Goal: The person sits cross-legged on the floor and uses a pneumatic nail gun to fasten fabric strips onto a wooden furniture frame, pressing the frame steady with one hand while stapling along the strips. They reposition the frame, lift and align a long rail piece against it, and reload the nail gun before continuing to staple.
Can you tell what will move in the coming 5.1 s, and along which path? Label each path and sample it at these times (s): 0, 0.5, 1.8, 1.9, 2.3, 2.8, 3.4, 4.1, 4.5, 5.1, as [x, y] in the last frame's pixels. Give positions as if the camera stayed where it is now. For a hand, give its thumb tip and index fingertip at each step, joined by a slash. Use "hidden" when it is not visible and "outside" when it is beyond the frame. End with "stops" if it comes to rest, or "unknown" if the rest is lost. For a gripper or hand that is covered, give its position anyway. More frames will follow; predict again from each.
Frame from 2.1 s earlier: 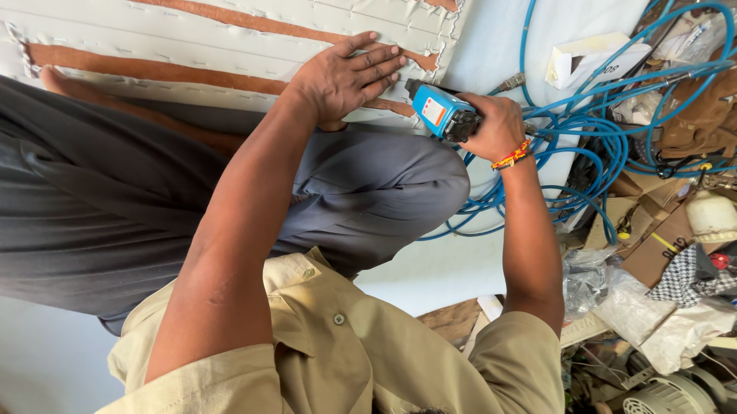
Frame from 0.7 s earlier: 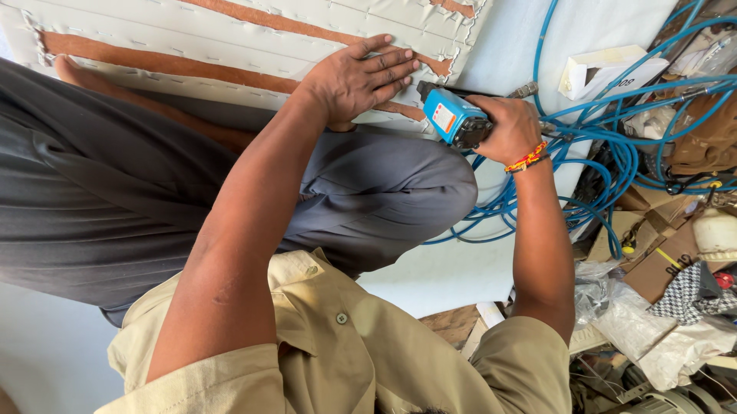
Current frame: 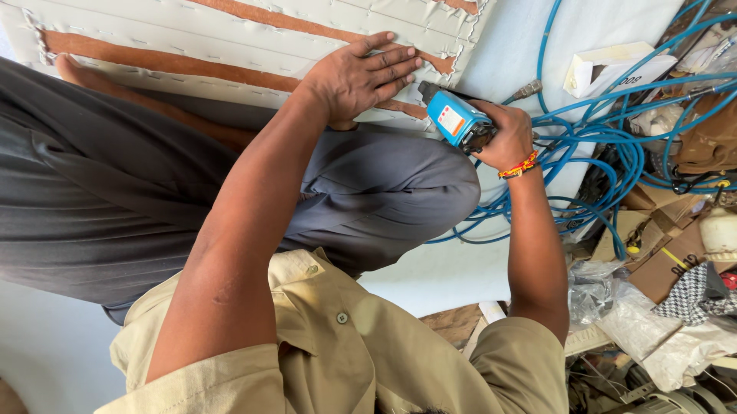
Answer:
blue pneumatic staple gun: [458, 120] [456, 116] [463, 106] [484, 102] [464, 37] [291, 24] [165, 21] [179, 18] [168, 20] [199, 70]
left hand: [352, 125]/[408, 73] [352, 122]/[407, 74] [354, 118]/[410, 71] [356, 117]/[410, 71] [352, 107]/[370, 32] unknown
right hand: [457, 132]/[467, 101] [458, 128]/[467, 98] [470, 120]/[480, 96] [482, 119]/[497, 91] [466, 66]/[490, 37] [318, 45]/[311, 4] [186, 53]/outside [201, 51]/outside [195, 52]/outside [210, 97]/[195, 36]

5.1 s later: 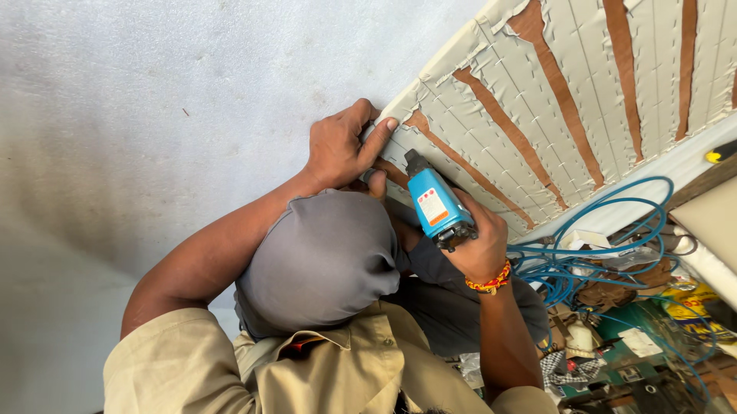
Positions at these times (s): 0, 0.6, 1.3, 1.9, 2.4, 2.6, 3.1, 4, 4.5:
blue pneumatic staple gun: [438, 205] [438, 204] [432, 196] [483, 246] [507, 246] [507, 242] [503, 248] [499, 242] [490, 238]
left hand: [392, 123]/[373, 128] [394, 120]/[375, 126] [398, 121]/[380, 124] [384, 122]/[371, 117] [348, 142]/[332, 96] [513, 249]/[529, 218] [440, 205]/[467, 190] [449, 208]/[467, 193] [441, 206]/[459, 194]
right hand: [434, 223]/[451, 189] [432, 220]/[450, 187] [429, 215]/[443, 177] [478, 259]/[496, 229] [505, 261]/[522, 239] [507, 256]/[520, 238] [502, 258]/[516, 243] [498, 251]/[511, 236] [489, 250]/[501, 234]

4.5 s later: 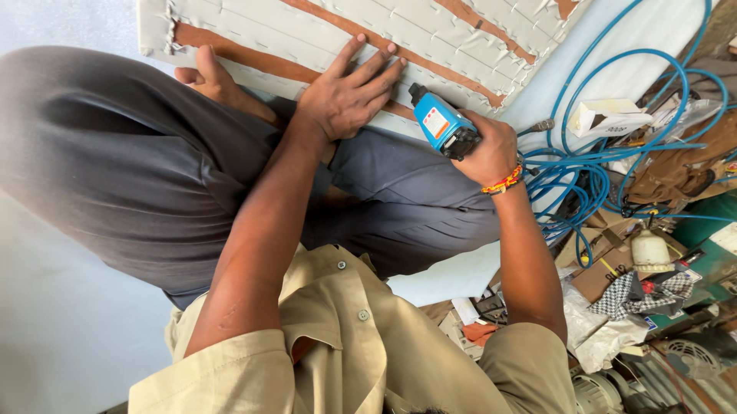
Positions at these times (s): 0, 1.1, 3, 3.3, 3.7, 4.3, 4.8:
blue pneumatic staple gun: [443, 124] [428, 101] [381, 76] [385, 64] [515, 53] [707, 201] [588, 165]
left hand: [371, 102]/[388, 81] [347, 65]/[357, 52] outside outside outside [490, 134]/[509, 99] [541, 187]/[509, 165]
right hand: [448, 141]/[455, 114] [428, 123]/[441, 107] [383, 99]/[392, 79] [395, 90]/[403, 70] [507, 80]/[542, 55] [645, 229]/[643, 182] [625, 175]/[608, 139]

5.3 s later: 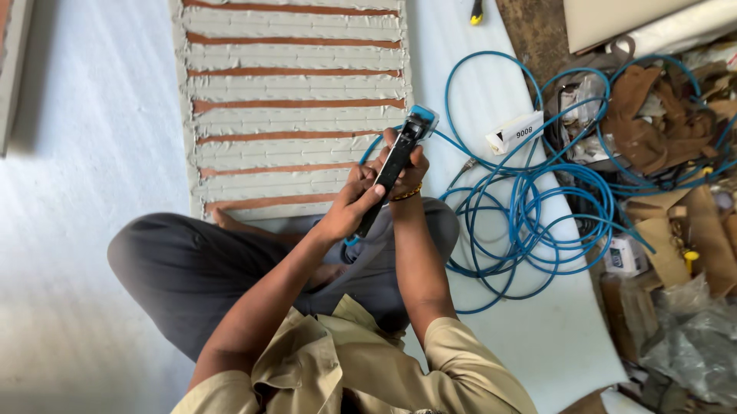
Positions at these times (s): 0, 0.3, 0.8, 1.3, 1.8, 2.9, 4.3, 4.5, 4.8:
blue pneumatic staple gun: [394, 164] [402, 167] [391, 163] [295, 151] [287, 142] [379, 141] [300, 103] [307, 115] [315, 116]
left hand: [380, 189]/[384, 195] [386, 198]/[391, 195] [368, 200]/[376, 185] [199, 127]/[241, 119] [217, 145]/[230, 147] [186, 109]/[166, 102] [205, 149]/[232, 141] [213, 148]/[234, 148] [205, 147]/[222, 146]
right hand: [421, 150]/[397, 149] [427, 154]/[402, 152] [419, 146]/[394, 144] [292, 153]/[295, 155] [286, 156]/[286, 149] [415, 119]/[380, 121] [287, 113]/[296, 112] [298, 127]/[316, 122] [307, 133]/[318, 116]

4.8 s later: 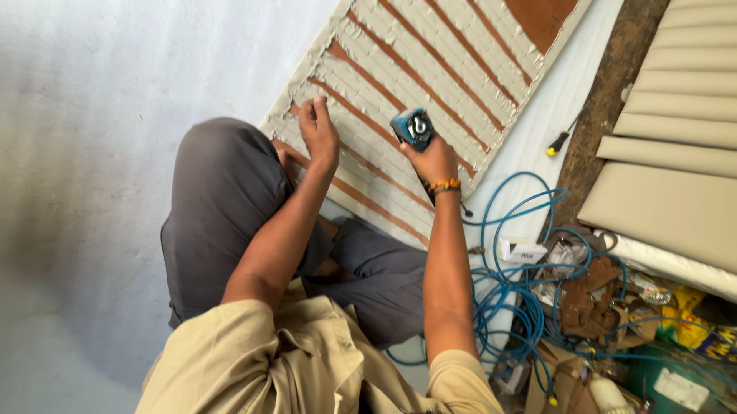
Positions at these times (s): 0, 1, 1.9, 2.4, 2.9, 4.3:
blue pneumatic staple gun: [416, 138] [460, 150] [471, 199] [449, 176] [439, 175] [432, 172]
left hand: [318, 93]/[326, 100] [390, 140]/[388, 142] [432, 255]/[438, 207] [412, 240]/[418, 192] [403, 235]/[410, 185] [394, 231]/[401, 183]
right hand: [400, 146]/[415, 139] [456, 154]/[458, 147] [493, 189]/[465, 172] [500, 195]/[502, 173] [478, 180]/[479, 157] [462, 177]/[461, 159]

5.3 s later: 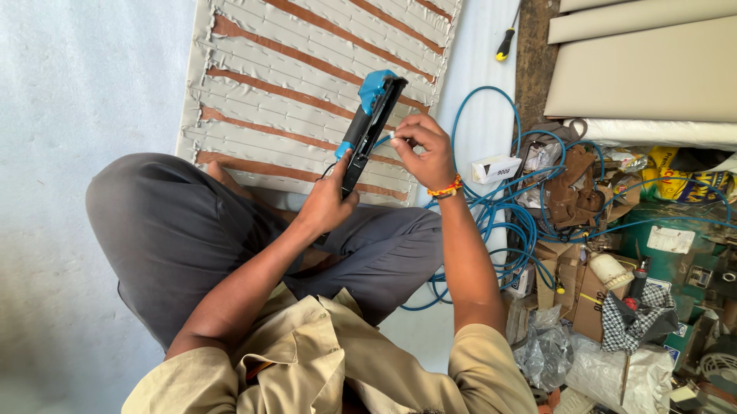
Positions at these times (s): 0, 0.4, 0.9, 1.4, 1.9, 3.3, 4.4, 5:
small strip of metal staples: [391, 136] [403, 142] [373, 137] [374, 140] [378, 138] hidden hidden hidden
right hand: [395, 141]/[396, 138] [405, 148]/[409, 138] [372, 142]/[374, 134] [365, 141]/[369, 135] [371, 137]/[374, 135] [376, 154]/[361, 137] [371, 135]/[363, 122] [385, 133]/[377, 132]

